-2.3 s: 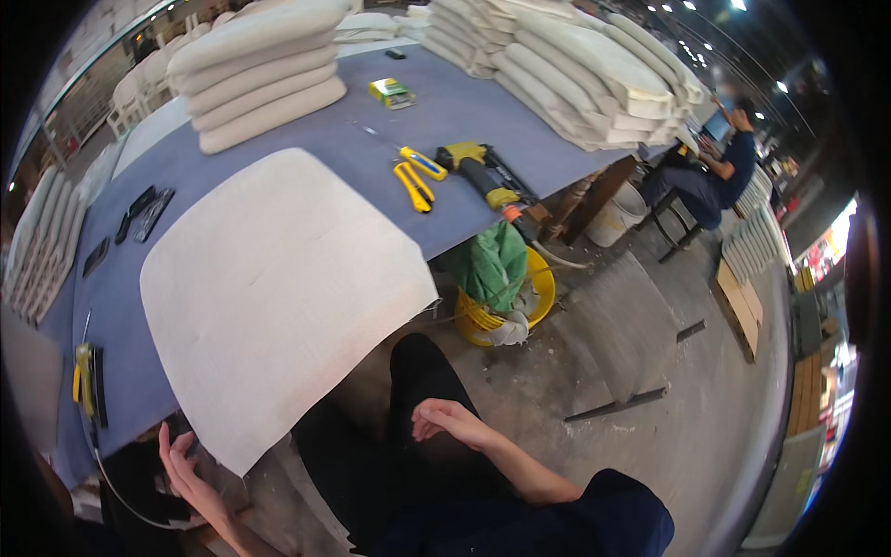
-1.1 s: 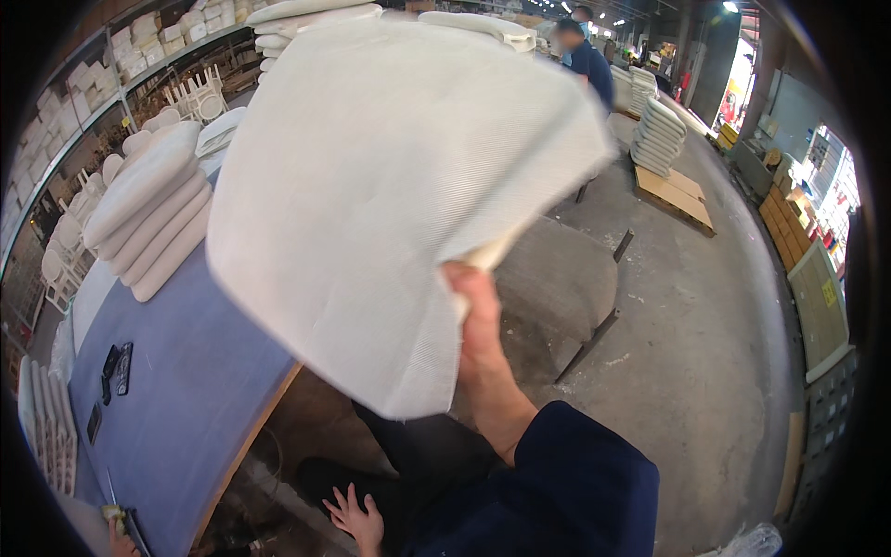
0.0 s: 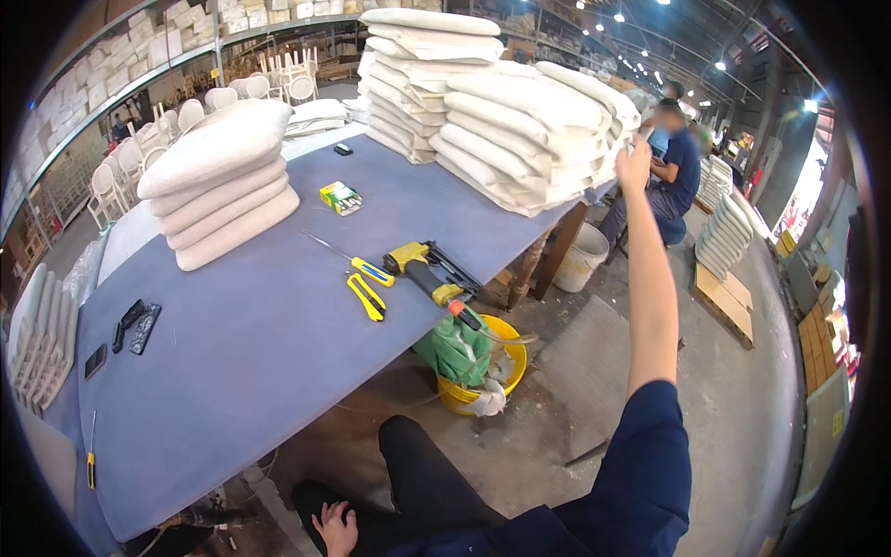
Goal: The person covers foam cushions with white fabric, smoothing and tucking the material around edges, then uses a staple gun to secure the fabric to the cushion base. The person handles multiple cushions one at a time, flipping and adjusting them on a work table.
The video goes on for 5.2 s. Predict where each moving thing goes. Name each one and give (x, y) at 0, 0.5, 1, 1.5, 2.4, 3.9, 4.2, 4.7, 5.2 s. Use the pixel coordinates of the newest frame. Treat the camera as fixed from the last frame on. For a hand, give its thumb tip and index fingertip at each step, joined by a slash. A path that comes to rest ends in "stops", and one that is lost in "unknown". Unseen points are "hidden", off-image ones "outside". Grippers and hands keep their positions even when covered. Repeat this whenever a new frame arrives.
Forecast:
white fabric-covered cushion: (216, 142) (216, 142) (216, 142) (212, 149) (208, 290) (253, 395) (237, 391) (224, 392) (223, 256)
left hand: (353, 514)/(347, 504) (274, 478)/(277, 465) (243, 277)/(245, 237) (254, 166)/(255, 126) (156, 402)/(152, 363) (161, 393)/(143, 373) (204, 460)/(171, 443) (168, 465)/(177, 471) (192, 226)/(164, 223)
right hand: (622, 148)/(632, 130) (482, 228)/(469, 215) (361, 341)/(354, 323) (359, 341)/(357, 321) (385, 306)/(395, 269) (390, 344)/(383, 321) (371, 326)/(374, 322) (302, 344)/(309, 341) (224, 219)/(223, 229)

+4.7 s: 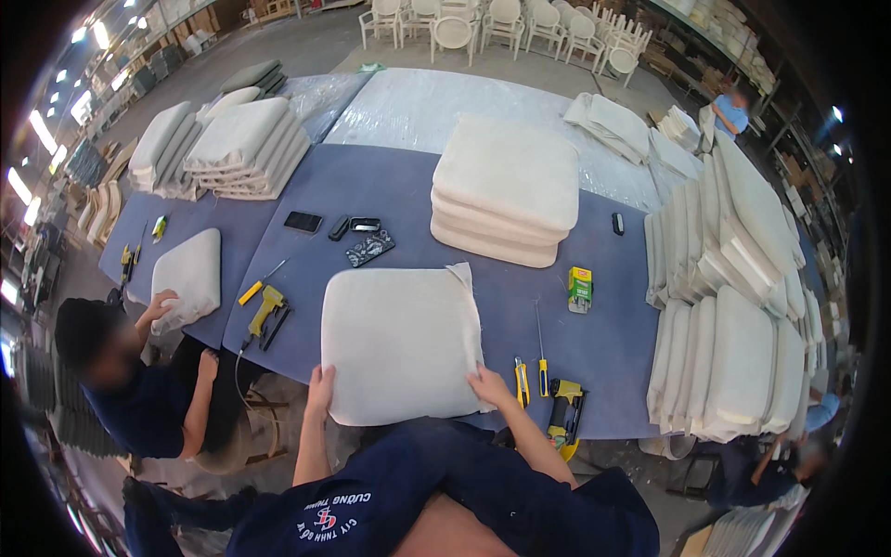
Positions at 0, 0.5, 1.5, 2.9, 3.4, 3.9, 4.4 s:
white fabric-covered cushion: (401, 344) (466, 311) (418, 339) (456, 305) (422, 315) (411, 308) (411, 310)
left hand: (329, 366)/(328, 362) (466, 363)/(448, 304) (370, 310)/(366, 278) (499, 359)/(491, 300) (457, 368)/(450, 314) (435, 406)/(418, 350) (421, 413)/(412, 353)
right hand: (471, 372)/(477, 366) (491, 316)/(485, 301) (485, 353)/(475, 346) (501, 363)/(519, 333) (448, 370)/(465, 339) (449, 414)/(457, 361) (424, 428)/(441, 368)

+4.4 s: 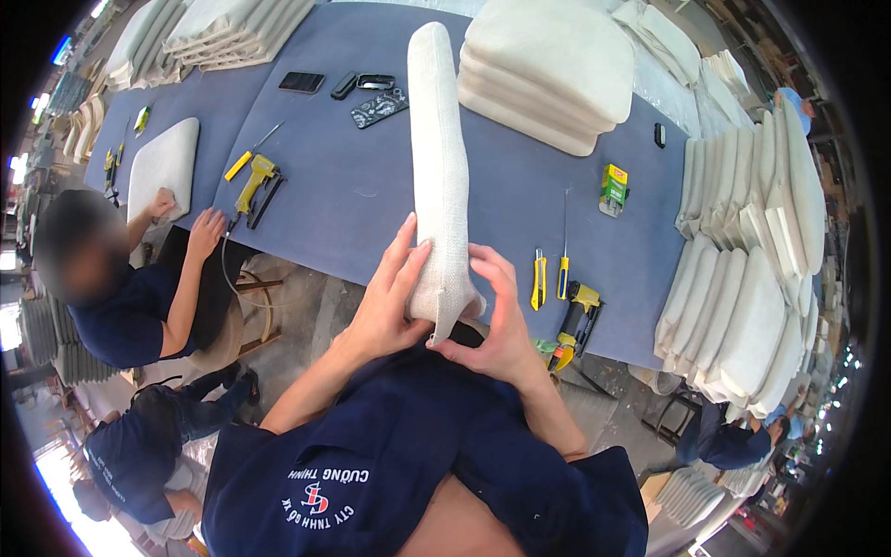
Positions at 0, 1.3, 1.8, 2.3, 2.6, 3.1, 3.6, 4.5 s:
white fabric-covered cushion: (440, 181) (455, 174) (470, 165) (471, 162) (443, 176) (449, 177) (464, 183) (433, 180)
left hand: (432, 312)/(430, 238) (448, 281)/(487, 244) (470, 277)/(500, 259) (493, 256)/(513, 225) (453, 53)/(472, 47) (453, 88)/(465, 75) (492, 109)/(480, 128) (462, 90)/(450, 102)
right hand: (438, 336)/(468, 262) (479, 287)/(495, 284) (496, 288)/(513, 292) (495, 284)/(513, 286) (459, 284)/(478, 284) (457, 292)/(473, 285) (473, 291)/(493, 284) (443, 293)/(456, 283)

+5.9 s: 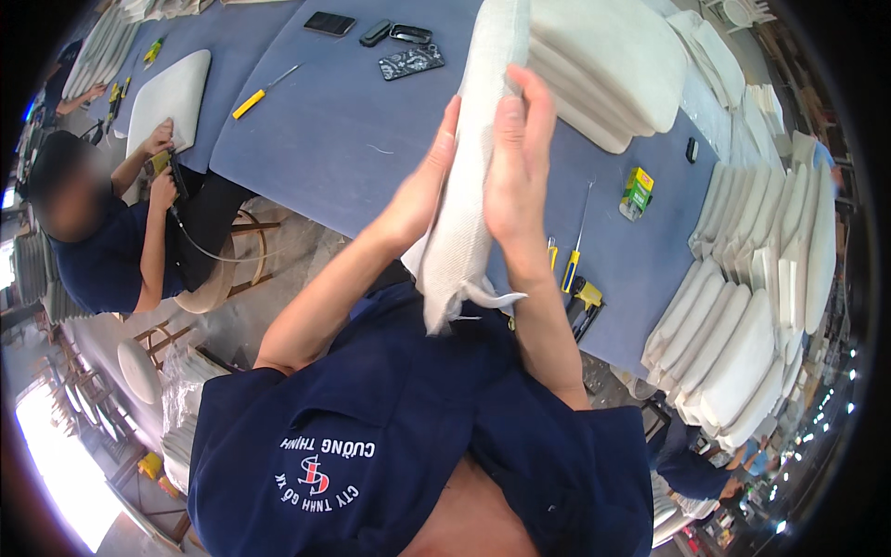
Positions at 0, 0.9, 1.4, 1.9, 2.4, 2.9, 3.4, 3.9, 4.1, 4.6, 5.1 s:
white fabric-covered cushion: (476, 160) (432, 156) (457, 140) (422, 132) (446, 137) (464, 142) (456, 135) (464, 126) (469, 121) (493, 133) (500, 169)
left hand: (430, 128)/(443, 103) (405, 216)/(397, 155) (462, 263)/(429, 157) (422, 270)/(392, 166) (431, 29)/(455, 34) outside/(503, 10) outside/(503, 11) (479, 21)/(521, 23) (492, 61)/(523, 55) (467, 175)/(511, 167) (422, 326)/(451, 248)
right hand: (507, 105)/(511, 75) (443, 202)/(443, 137) (490, 55)/(467, 32) outside/(418, 16) outside/(432, 15) outside/(453, 19) (474, 29)/(442, 62) (488, 70)/(454, 99) (485, 114)/(458, 138) (450, 256)/(443, 255) (443, 333)/(453, 265)

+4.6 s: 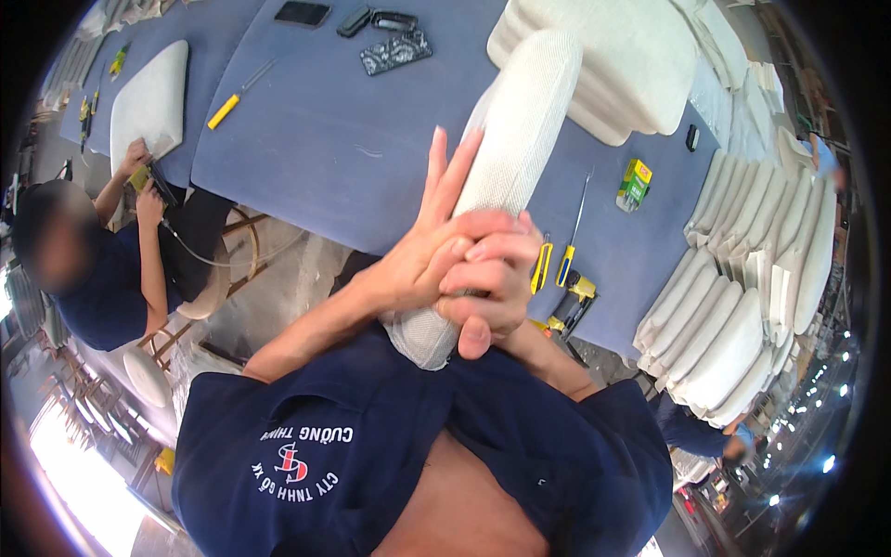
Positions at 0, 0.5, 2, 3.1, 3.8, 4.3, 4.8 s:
white fabric-covered cushion: (494, 188) (501, 223) (557, 266) (510, 229) (397, 172) (296, 250) (323, 245)
left hand: (467, 239)/(513, 223) (428, 366)/(452, 304) (476, 336)/(539, 324) (432, 301)/(460, 310) (400, 179)/(450, 81) (206, 241)/(215, 179) (172, 169)/(176, 122)
right hand: (454, 328)/(445, 315) (448, 383)/(455, 325) (530, 336)/(523, 336) (426, 312)/(431, 334) (305, 297)/(318, 296) (431, 271)/(468, 255) (418, 329)/(454, 299)

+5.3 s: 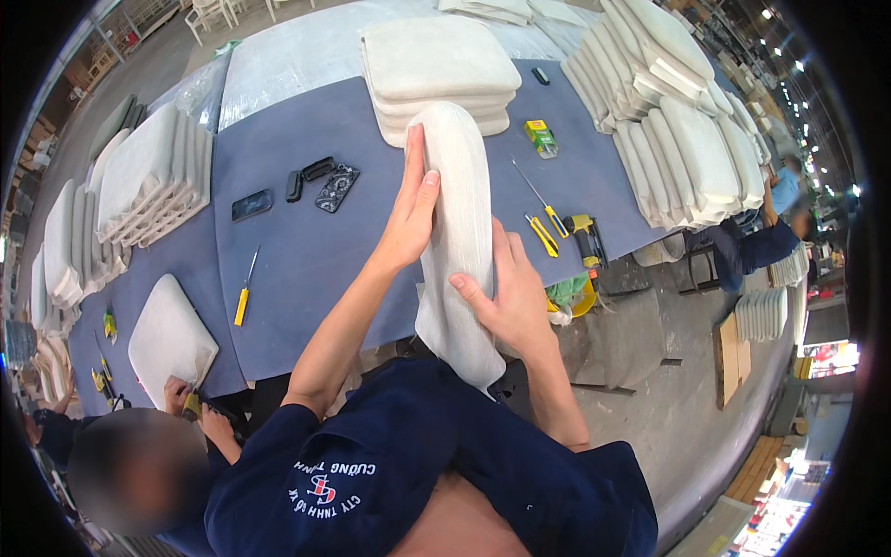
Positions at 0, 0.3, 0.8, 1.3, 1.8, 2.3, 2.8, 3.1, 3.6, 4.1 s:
white fabric-covered cushion: (457, 240) (443, 226) (420, 181) (411, 165) (426, 157) (438, 151) (445, 142) (451, 137) (470, 157) (486, 126)
left hand: (430, 173)/(414, 127) (413, 160)/(398, 127) (401, 174)/(385, 150) (406, 201)/(387, 167) (384, 166)/(392, 154) (396, 44)/(427, 60) (431, 55)/(437, 82) (444, 63)/(443, 85) (475, 105)/(475, 117) (475, 136)/(480, 137)
right hand: (447, 282)/(490, 221) (452, 270)/(474, 214) (458, 222)/(448, 193) (410, 90)/(402, 90) (379, 64)/(385, 89) (406, 82)/(413, 101) (431, 130)/(442, 143) (447, 154)/(460, 167) (475, 61)/(454, 64) (453, 64)/(443, 90)

